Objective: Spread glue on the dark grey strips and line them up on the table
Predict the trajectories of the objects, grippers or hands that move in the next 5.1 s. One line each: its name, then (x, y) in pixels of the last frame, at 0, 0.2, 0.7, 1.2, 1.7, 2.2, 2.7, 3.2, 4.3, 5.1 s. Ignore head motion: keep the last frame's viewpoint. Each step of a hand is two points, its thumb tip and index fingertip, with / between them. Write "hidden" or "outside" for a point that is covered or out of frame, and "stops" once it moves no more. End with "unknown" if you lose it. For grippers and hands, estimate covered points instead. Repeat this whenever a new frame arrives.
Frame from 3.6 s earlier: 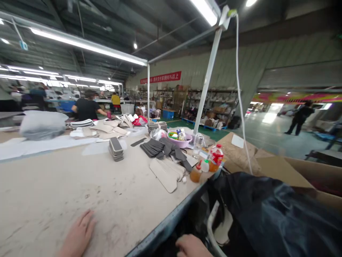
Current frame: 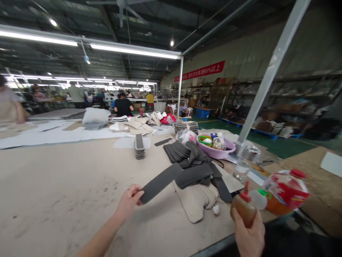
glue bottle with red nozzle: (243, 209) (209, 199) (145, 233) (129, 249) (125, 246) (152, 223) (160, 217) (125, 246) (161, 217) (138, 234)
dark grey strip: (160, 183) (127, 224) (109, 236) (109, 230) (111, 230) (114, 228) (113, 227) (113, 227) (115, 224) (119, 223)
left hand: (143, 191)/(141, 193) (107, 227)/(106, 228) outside/(97, 251) (94, 252)/(102, 251) (94, 252)/(101, 251) (95, 251)/(100, 248) stops
right hand: (232, 206)/(250, 204) (204, 209)/(217, 197) (136, 249)/(148, 231) outside/(122, 249) outside/(119, 245) (148, 233)/(149, 221) (154, 224)/(158, 215) outside/(121, 244) (157, 226)/(159, 215) (137, 251)/(138, 234)

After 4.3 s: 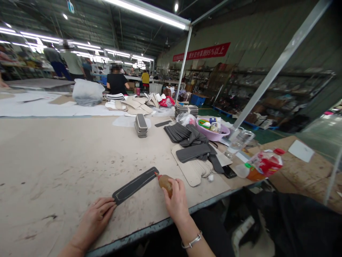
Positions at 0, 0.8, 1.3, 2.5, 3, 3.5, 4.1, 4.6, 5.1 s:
glue bottle with red nozzle: (166, 183) (150, 195) (167, 180) hidden hidden (170, 175) (188, 173) (191, 173) (157, 187)
dark grey strip: (136, 185) (135, 184) (134, 185) (111, 164) (94, 118) (116, 131) (114, 134) stops
dark grey strip: (192, 151) (192, 151) (192, 151) (192, 151) (192, 151) (192, 151) (193, 149) (180, 146) (140, 177)
left hand: (115, 207)/(117, 205) (116, 207)/(117, 205) (117, 205)/(117, 204) (82, 159)/(84, 164) (96, 121)/(95, 123) (127, 136)/(124, 139) (179, 150)/(177, 149) (165, 152)/(162, 154) (114, 192)/(114, 193)
right hand: (167, 188)/(168, 180) (154, 204)/(154, 192) (168, 186)/(170, 177) unknown

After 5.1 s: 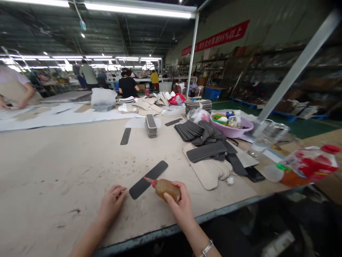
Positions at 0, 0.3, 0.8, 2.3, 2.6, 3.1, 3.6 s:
glue bottle with red nozzle: (167, 190) (154, 198) (159, 190) (155, 196) (151, 204) (163, 198) (176, 178)
left hand: (127, 192)/(127, 193) (131, 201)/(134, 199) (132, 201)/(134, 198) stops
right hand: (167, 194)/(173, 185) (156, 205)/(157, 193) (161, 197)/(161, 187) (158, 202)/(160, 192) (154, 211)/(153, 199) (166, 204)/(166, 194) (177, 182)/(178, 175)

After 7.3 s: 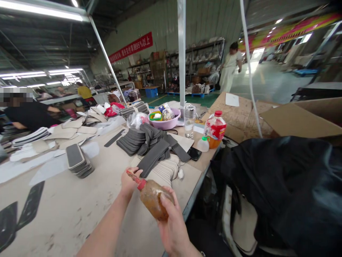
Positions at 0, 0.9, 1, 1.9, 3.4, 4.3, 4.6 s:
glue bottle with red nozzle: (154, 198) (151, 204) (150, 202) (127, 247) (132, 237) outside outside
dark grey strip: (152, 158) (148, 162) (147, 163) outside outside outside outside
right hand: (164, 196)/(166, 191) (159, 201)/(162, 194) (160, 200)/(162, 193) (134, 243)/(142, 220) (135, 240)/(134, 228) outside outside

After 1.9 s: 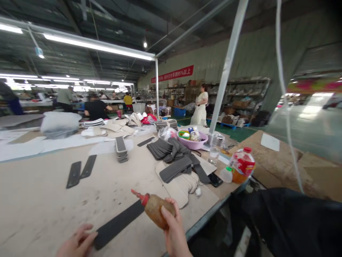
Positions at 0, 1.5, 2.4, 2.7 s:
glue bottle with red nozzle: (158, 210) (156, 211) (126, 236) (125, 246)
dark grey strip: (120, 223) (127, 217) stops
left hand: (92, 233)/(95, 232) (100, 251)/(102, 245) (99, 251)/(104, 249) (98, 251)/(105, 248)
right hand: (165, 207)/(168, 201) (158, 214)/(159, 205) (129, 242)/(131, 228) (128, 251)/(128, 236)

